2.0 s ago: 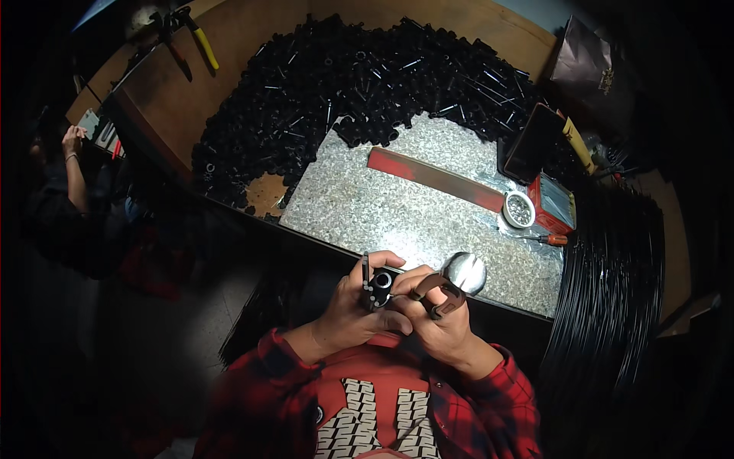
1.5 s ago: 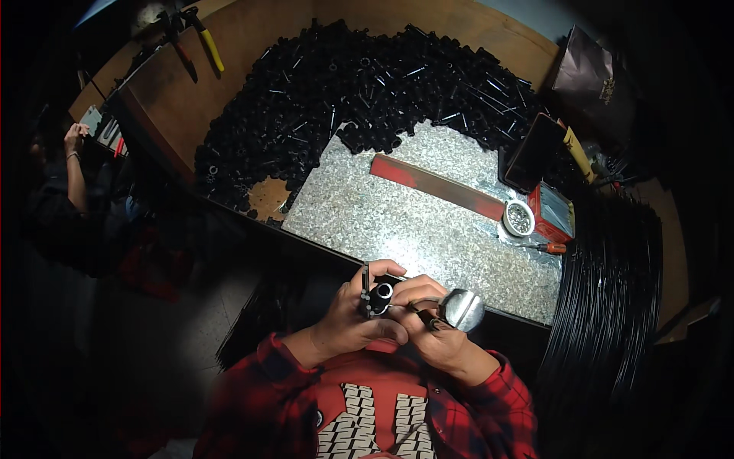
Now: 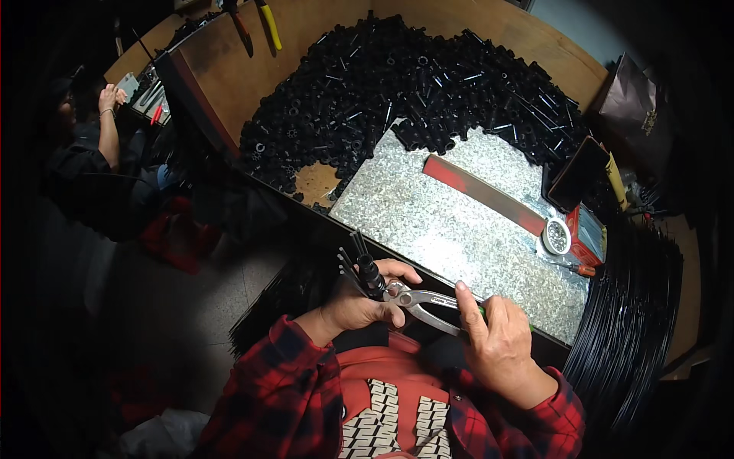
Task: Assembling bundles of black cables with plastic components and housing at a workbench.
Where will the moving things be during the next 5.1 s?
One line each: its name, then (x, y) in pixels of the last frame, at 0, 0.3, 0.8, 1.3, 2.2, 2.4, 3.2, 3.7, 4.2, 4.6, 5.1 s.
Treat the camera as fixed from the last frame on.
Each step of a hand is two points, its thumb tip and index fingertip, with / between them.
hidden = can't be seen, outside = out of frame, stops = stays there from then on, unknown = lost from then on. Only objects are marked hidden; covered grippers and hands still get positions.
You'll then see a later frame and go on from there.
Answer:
green-handled metal pincers: (445, 311) (440, 315) (455, 328) (460, 291) (578, 300) stops
bundle of thin black ribs with plastic runner: (361, 275) (362, 274) (363, 290) (333, 252) (563, 327) (484, 306) (502, 291) (477, 271) (489, 258) (490, 258) (478, 258)
left hand: (400, 327)/(417, 278) (401, 323)/(413, 270) (406, 334)/(411, 297) (322, 271)/(385, 241) (413, 316)/(436, 353) (461, 311)/(459, 259) (518, 276)/(518, 266) (476, 228)/(490, 189) (304, 163)/(305, 161) (326, 157)/(328, 142) (458, 194)/(469, 168)
right hand: (474, 321)/(464, 287) (466, 332)/(455, 290) (479, 345)/(459, 307) (459, 321)/(470, 274) (533, 320)/(527, 314) (442, 327)/(448, 324) (485, 298)/(493, 292) (477, 271)/(472, 270) (493, 249)/(483, 251) (497, 243)/(490, 248) (478, 247)/(478, 253)

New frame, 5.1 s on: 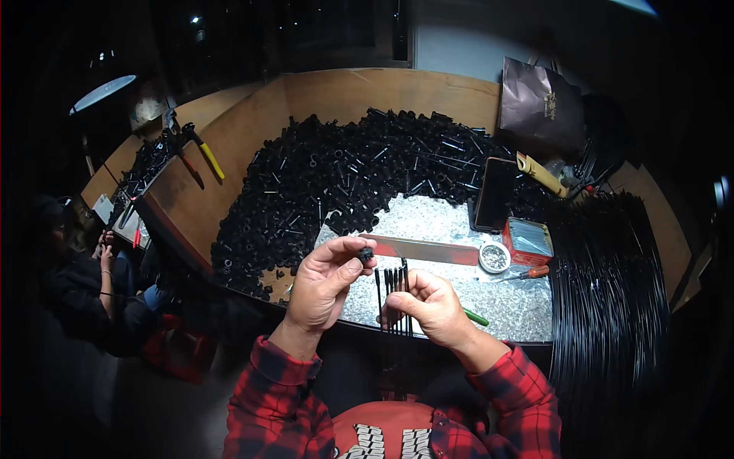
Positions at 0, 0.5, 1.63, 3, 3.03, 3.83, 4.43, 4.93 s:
green-handled metal pincers: (454, 308) (454, 308) (454, 308) (454, 308) (454, 308) (454, 308) (442, 300) (422, 316)
bundle of thin black ribs with plastic runner: (396, 304) (397, 303) (391, 310) (372, 314) (373, 314) (354, 316) (336, 313) (361, 338)
black plastic notched cap: (365, 255) (377, 260) (381, 273) (361, 287) (361, 288) (342, 303) (333, 306) (359, 333)
left hand: (358, 264)/(360, 243) (375, 275)/(378, 248) (371, 280)/(379, 261) (364, 300)/(368, 273) (365, 301)/(370, 276) (357, 299)/(349, 279) (349, 298)/(348, 300) (377, 332)/(365, 330)
right hand: (391, 296)/(396, 300) (391, 293)/(398, 298) (387, 296)/(385, 302) (368, 310)/(378, 312) (367, 310)/(378, 312) (362, 321)/(378, 310) (440, 322)/(453, 315) (444, 335)/(460, 325)

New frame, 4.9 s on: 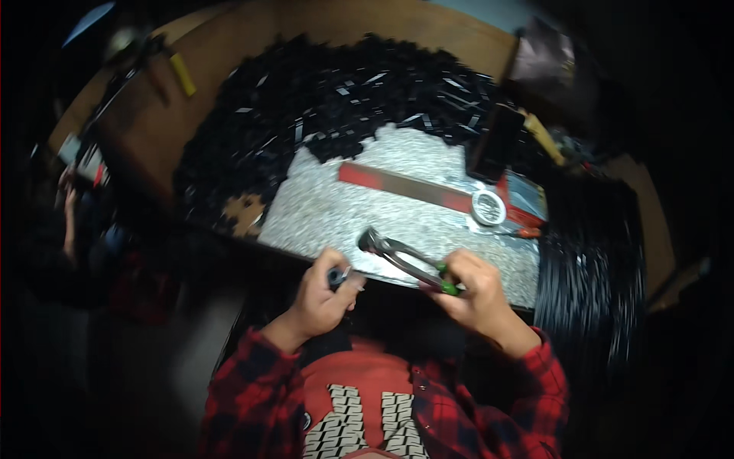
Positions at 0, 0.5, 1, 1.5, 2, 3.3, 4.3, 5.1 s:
green-handled metal pincers: (420, 265) (412, 271) (413, 304) (400, 352) (396, 347) (465, 245) (473, 189) (416, 280)
bundle of thin black ribs with plastic runner: (338, 283) (336, 290) (334, 303) hidden hidden hidden hidden hidden
black plastic notched cap: (336, 278) (332, 285) (327, 297) (333, 317) (331, 311) (327, 300) (328, 314) (339, 306)
left hand: (358, 277)/(344, 274) (381, 308)/(345, 255) (375, 324)/(350, 289) (366, 362)/(358, 317) (353, 364)/(359, 314) (364, 336)/(346, 273) (371, 357)/(349, 281) (383, 338)/(357, 270)
right hand: (434, 288)/(454, 279) (439, 262)/(450, 248) (438, 300)/(460, 302) (418, 387)/(414, 352) (416, 371)/(414, 369) (465, 258)/(471, 255) (490, 206)/(494, 202) (381, 298)/(379, 290)

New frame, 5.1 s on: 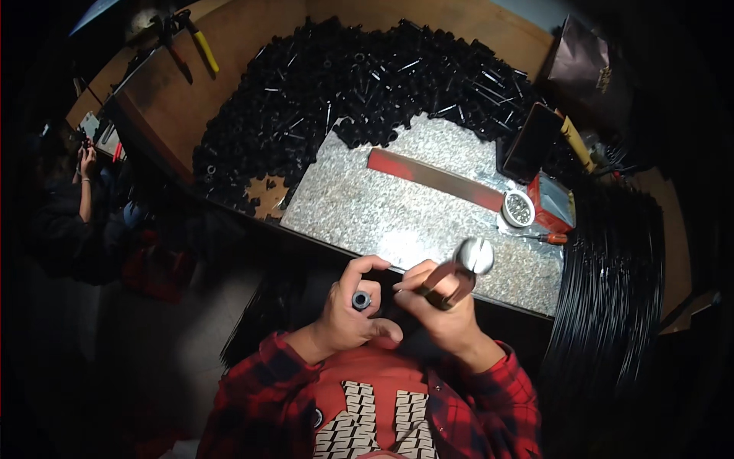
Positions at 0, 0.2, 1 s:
green-handled metal pincers: (447, 283) (439, 301) (434, 303)
right hand: (405, 296)/(404, 288) (386, 308)/(385, 302) (377, 306)/(377, 303)

